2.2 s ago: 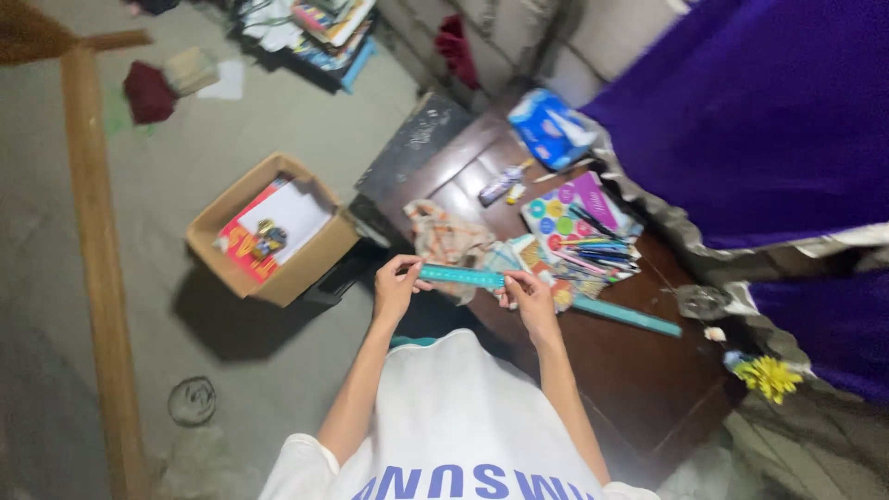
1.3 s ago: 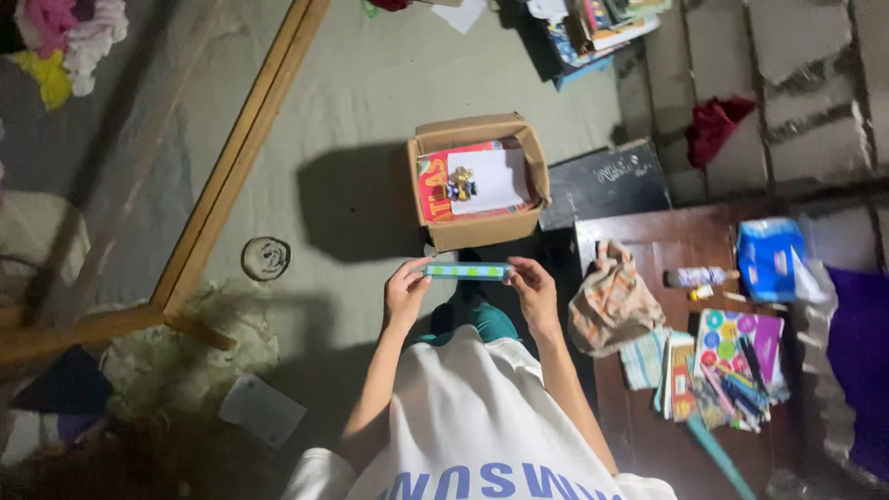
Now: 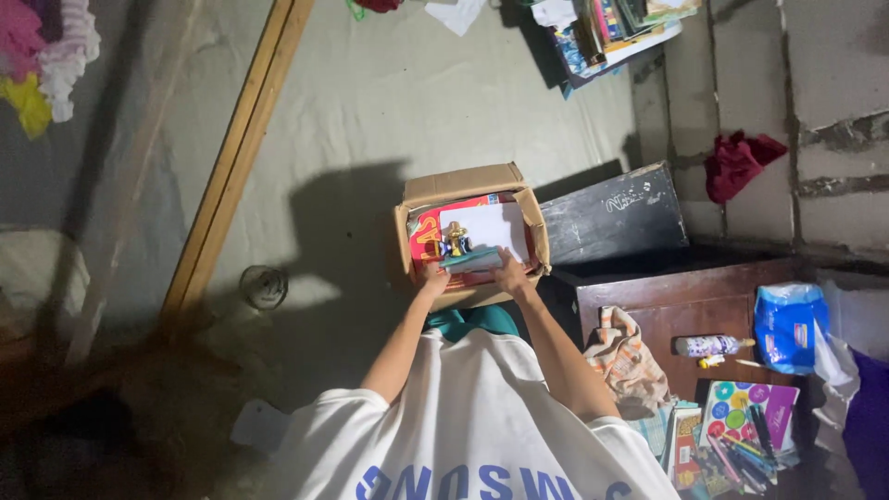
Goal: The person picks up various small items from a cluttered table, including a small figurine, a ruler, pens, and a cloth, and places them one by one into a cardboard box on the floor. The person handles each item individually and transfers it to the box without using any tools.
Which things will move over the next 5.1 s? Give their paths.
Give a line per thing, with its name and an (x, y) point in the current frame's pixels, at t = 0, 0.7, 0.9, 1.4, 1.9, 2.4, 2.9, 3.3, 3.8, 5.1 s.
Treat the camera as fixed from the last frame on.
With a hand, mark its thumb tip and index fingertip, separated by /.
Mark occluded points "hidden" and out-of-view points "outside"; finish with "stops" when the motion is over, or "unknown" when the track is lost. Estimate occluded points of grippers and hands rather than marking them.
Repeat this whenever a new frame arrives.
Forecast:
dark blue pen: hidden hidden hidden hidden hidden hidden (761, 432) (761, 432) (766, 439) (741, 492)
left hand: (450, 269)/(442, 268) (460, 314)/(460, 283) (479, 329)/(485, 297) (550, 425)/(571, 397) outside outside outside/(810, 492) (803, 453)/(828, 452) (793, 447)/(819, 447) outside
right hand: (491, 266)/(499, 246) (563, 337)/(583, 321) (577, 373)/(597, 360) (619, 492)/(634, 480) outside outside outside outside outside outside

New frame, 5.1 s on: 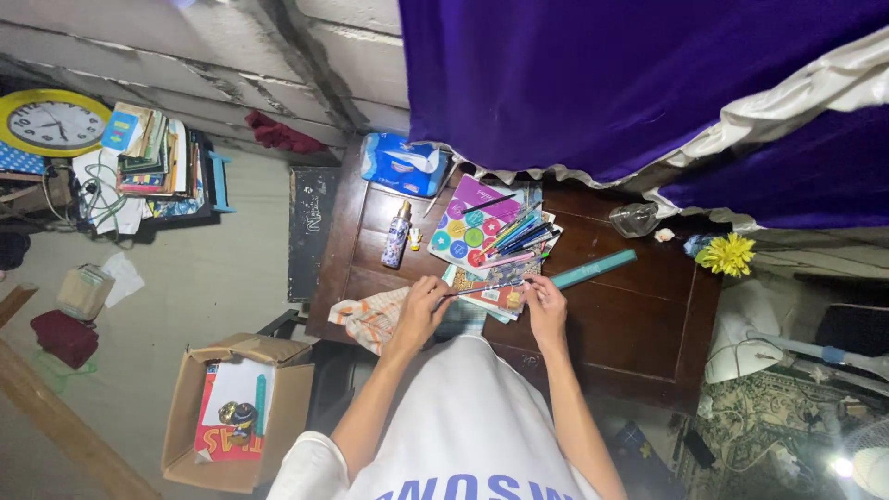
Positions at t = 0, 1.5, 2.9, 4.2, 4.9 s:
dark blue pen: (489, 287) (366, 423) (268, 403) hidden hidden
left hand: (452, 299)/(453, 291) outside/(315, 498) (243, 447)/(231, 449) (231, 468)/(203, 445) (407, 435)/(393, 400)
right hand: (526, 284)/(523, 280) (375, 430)/(372, 423) (233, 428)/(226, 411) (316, 426)/(332, 387) (517, 440)/(546, 411)

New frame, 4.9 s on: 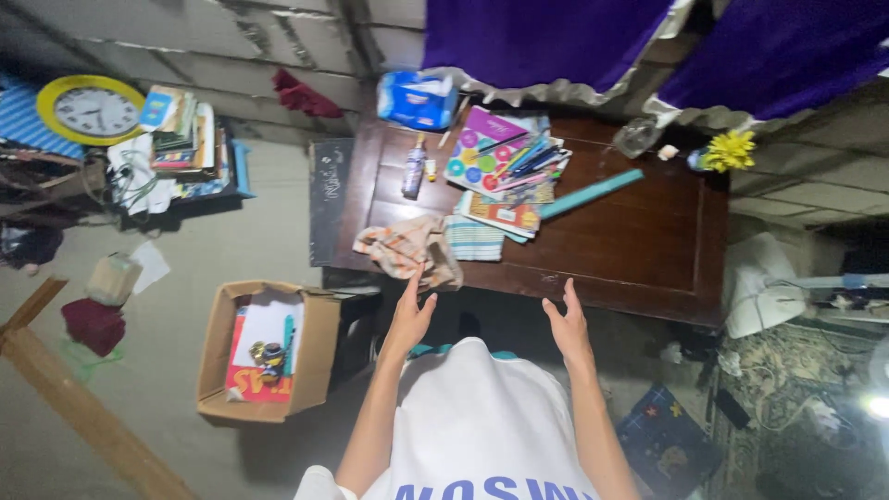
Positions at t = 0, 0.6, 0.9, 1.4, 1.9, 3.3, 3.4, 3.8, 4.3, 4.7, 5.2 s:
black pen: (503, 142) (503, 142) (503, 142) (503, 142) (495, 137) (508, 209) (510, 214) (531, 254) (486, 289) (403, 315) (319, 366)
left hand: (436, 297)/(421, 263) (458, 258)/(451, 228) (465, 202)/(459, 175) (471, 127)/(469, 118) (476, 135)/(472, 115) (479, 190)/(477, 185) (483, 195)/(481, 191) (506, 251)/(505, 249) (453, 314)/(456, 314) (348, 373)/(353, 373) (251, 447)/(249, 447)
right hand: (546, 301)/(573, 278) (564, 268)/(591, 246) (551, 218)/(584, 196) (528, 137)/(548, 112) (531, 114)/(520, 99) (548, 178)/(541, 178) (553, 182)/(545, 181) (587, 228)/(568, 223) (555, 269)/(532, 256) (450, 289)/(446, 309) (290, 380)/(287, 373)

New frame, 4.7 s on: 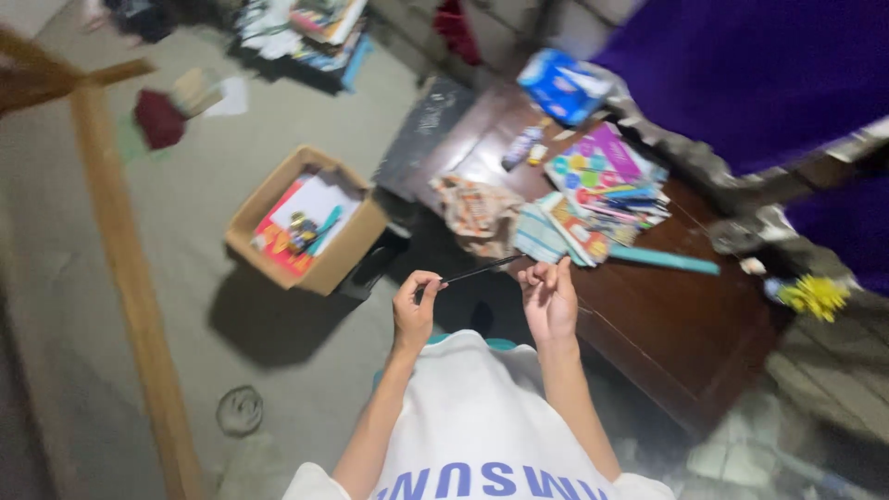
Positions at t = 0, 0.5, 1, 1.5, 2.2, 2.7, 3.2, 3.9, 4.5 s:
black pen: (481, 268) (373, 267) (332, 258) (301, 245) (317, 235) (318, 233) (332, 236) stops
left hand: (436, 280)/(438, 283) (317, 291)/(314, 290) (267, 282)/(266, 280) (247, 261)/(246, 259) (282, 250)/(279, 244) (283, 249)/(274, 244) (259, 260)/(240, 242) (299, 248)/(292, 218) (441, 319)/(446, 289)
right hand: (568, 263)/(553, 278) (385, 255)/(382, 248) (327, 229)/(322, 230) (286, 215)/(288, 217) (293, 211)/(295, 210) (300, 217)/(293, 208) (305, 212)/(301, 187) (407, 235)/(427, 208) (541, 369)/(575, 349)

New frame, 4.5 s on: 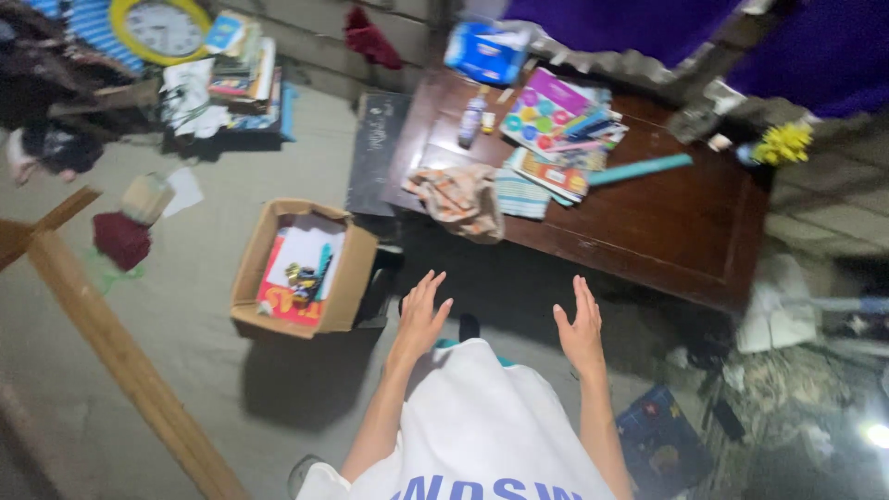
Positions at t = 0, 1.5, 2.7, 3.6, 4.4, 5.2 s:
clear plastic ruler: hidden hidden (593, 105) (590, 96) (541, 102) (568, 82)
left hand: (450, 303)/(444, 275) (556, 136)/(556, 134) (552, 100)/(553, 88) (553, 95)/(552, 89) (515, 89)/(520, 80) (505, 112)/(508, 105)
right hand: (558, 309)/(579, 278) (623, 148)/(618, 148) (632, 103)/(633, 93) (639, 92)/(633, 99) (584, 103)/(571, 118) (615, 46)/(608, 45)

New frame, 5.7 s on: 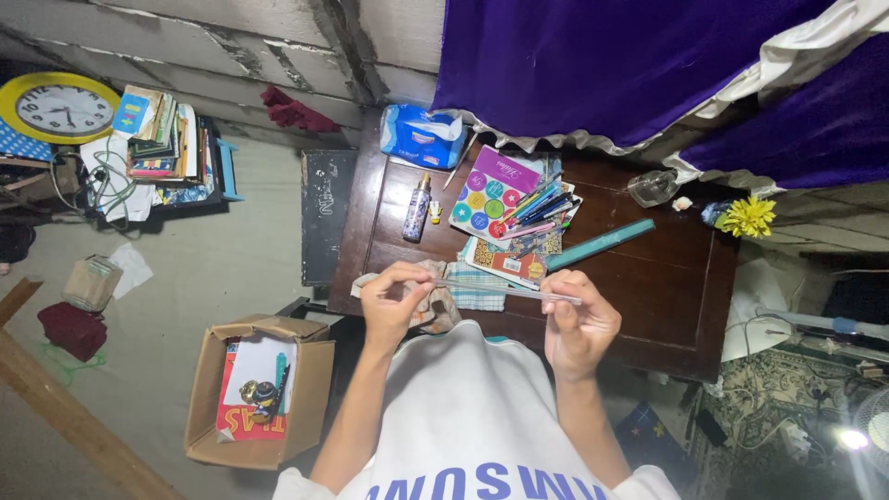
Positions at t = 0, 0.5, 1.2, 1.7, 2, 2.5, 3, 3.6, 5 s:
clear plastic ruler: (506, 290) (493, 299) (480, 285) (471, 283) (472, 292) (463, 337) (489, 434) outside (262, 395)
left hand: (431, 286)/(427, 279) (413, 291)/(399, 281) (423, 292)/(403, 286) (416, 285)/(399, 285) (417, 282)/(410, 291) (408, 353)/(395, 349) (449, 457)/(441, 455) outside (260, 427)/(247, 424)
right hand: (558, 307)/(554, 288) (561, 312)/(566, 300) (553, 280)/(549, 275) (542, 274)/(536, 300) (543, 287)/(539, 317) (516, 332)/(513, 326) (539, 409)/(539, 405) (363, 490)/(371, 479) (273, 370)/(265, 364)

